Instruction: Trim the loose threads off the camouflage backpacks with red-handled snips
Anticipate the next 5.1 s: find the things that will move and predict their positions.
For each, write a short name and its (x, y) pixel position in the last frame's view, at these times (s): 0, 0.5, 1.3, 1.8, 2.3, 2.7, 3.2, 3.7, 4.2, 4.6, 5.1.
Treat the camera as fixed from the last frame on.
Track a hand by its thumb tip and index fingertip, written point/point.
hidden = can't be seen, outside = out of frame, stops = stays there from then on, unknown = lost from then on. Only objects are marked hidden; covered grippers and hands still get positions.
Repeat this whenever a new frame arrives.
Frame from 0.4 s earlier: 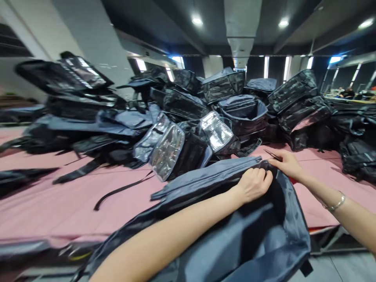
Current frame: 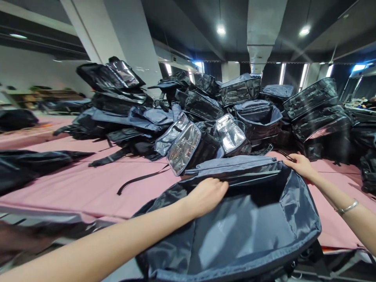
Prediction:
camouflage backpack with gray lining: (232, 215) (226, 221) (228, 220) (231, 217) (233, 220) (234, 218) (234, 219) stops
red-handled thread snips: (290, 159) (289, 162) (267, 163) (266, 163) (255, 164) (249, 169) (248, 171) (246, 173) (241, 174) (247, 169) (254, 174)
left hand: (219, 188)/(221, 193) (182, 185)/(185, 183) (217, 176)/(218, 174) (233, 170)/(230, 175) (234, 175)/(232, 178) (235, 175)/(232, 180) (234, 176)/(232, 179) (235, 179)/(231, 183) (235, 180)/(232, 184) (232, 176)/(233, 176) (241, 183)/(239, 183)
right hand: (283, 160)/(286, 166) (282, 164)/(278, 162) (257, 171)/(262, 172) (257, 170)/(259, 171) (246, 167)/(248, 169) (247, 172)/(249, 168) (252, 171)/(250, 173) (248, 176)/(246, 172) (243, 176)/(241, 173) (250, 171)/(248, 168) (256, 174)/(257, 170)

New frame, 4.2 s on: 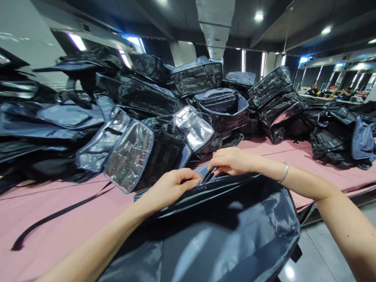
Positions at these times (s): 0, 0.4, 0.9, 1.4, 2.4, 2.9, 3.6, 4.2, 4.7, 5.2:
camouflage backpack with gray lining: (209, 227) (206, 227) (208, 227) (209, 226) (208, 229) (206, 234) (194, 245) (205, 237) (189, 193) (203, 206)
red-handled thread snips: (210, 173) (216, 166) (225, 170) (224, 169) (213, 175) (220, 174) outside outside (263, 225) (244, 217)
left hand: (203, 182)/(201, 187) (198, 179)/(201, 178) (211, 184)/(209, 184) (200, 179)/(202, 180) (204, 181)/(199, 188) (205, 180)/(198, 187) (198, 162)/(187, 162) (197, 163)/(186, 161) (199, 191)/(190, 188) (212, 234)/(211, 234)
right hand: (212, 175)/(210, 172) (220, 168)/(218, 165) (227, 169)/(228, 165) (226, 169)/(225, 166) (215, 174)/(217, 172) (219, 173)/(218, 171) outside outside (261, 228)/(254, 231) (235, 213)/(234, 227)

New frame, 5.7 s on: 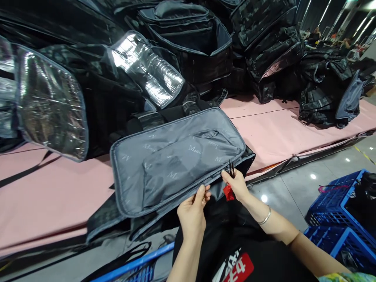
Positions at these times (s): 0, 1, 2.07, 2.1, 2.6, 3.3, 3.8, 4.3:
red-handled thread snips: (231, 173) (224, 186) (225, 180) (225, 179) (226, 180) (222, 189) (219, 193) (230, 190)
left hand: (206, 186)/(206, 189) (208, 189)/(206, 190) (205, 196)/(199, 191) (204, 197)/(197, 190) (204, 190)/(204, 187) (204, 189)/(203, 187) (201, 191)/(202, 190) (206, 206)/(212, 211)
right hand: (223, 172)/(228, 179) (220, 191)/(221, 189) (216, 181)/(219, 186) (215, 181)/(219, 186) (216, 181)/(220, 186) (220, 193)/(219, 189) (215, 196)/(216, 192) (224, 189)/(223, 189)

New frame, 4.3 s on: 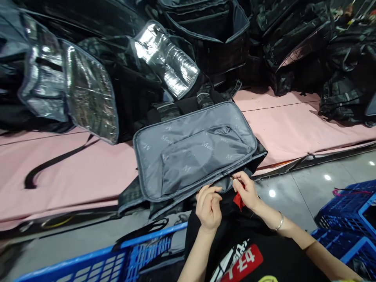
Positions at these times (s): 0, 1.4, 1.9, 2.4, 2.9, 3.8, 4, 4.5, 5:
camouflage backpack with gray lining: (194, 157) (192, 157) (193, 157) (183, 159) (180, 160) (176, 163) (177, 162) (179, 162) (182, 160)
red-handled thread snips: (239, 183) (204, 201) (202, 202) (232, 183) (256, 168) (250, 178) (251, 179) (251, 178) (255, 192)
left hand: (215, 197)/(221, 201) (185, 200)/(186, 202) (185, 199)/(186, 201) (184, 195)/(182, 204) unknown
right hand: (233, 182)/(232, 182) (202, 205)/(203, 202) (199, 205)/(200, 203) unknown

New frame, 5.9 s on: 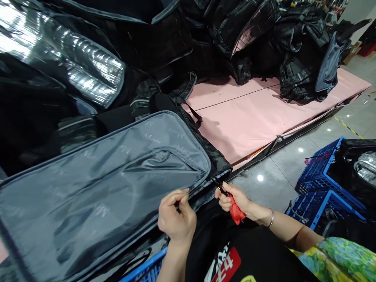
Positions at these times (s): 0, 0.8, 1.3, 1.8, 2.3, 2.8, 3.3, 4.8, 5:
red-handled thread snips: (224, 191) (219, 181) (220, 187) (218, 198) (219, 197) (219, 196) (218, 196) (222, 175) (220, 174)
left hand: (185, 194)/(186, 196) (197, 196)/(197, 191) (199, 195)/(199, 191) (199, 195)/(199, 192) (199, 195)/(199, 193) (200, 193)/(199, 189) (200, 191)/(199, 192) (197, 173)/(201, 175) (195, 172)/(200, 175)
right hand: (223, 183)/(217, 197) (206, 185)/(216, 190) (219, 184)/(211, 194) (215, 190)/(211, 205) (216, 189)/(214, 204) (218, 188)/(213, 204) (215, 189)/(212, 204) (222, 178)/(220, 173) (220, 178)/(217, 172)

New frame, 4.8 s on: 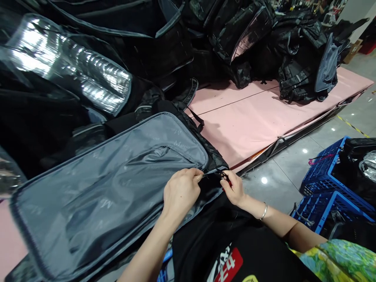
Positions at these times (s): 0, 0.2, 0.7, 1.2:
red-handled thread snips: (222, 176) (220, 176) (216, 177) (238, 168)
right hand: (222, 180)/(220, 174) (219, 179)/(217, 174) (214, 180)/(212, 175) (235, 170)/(233, 167)

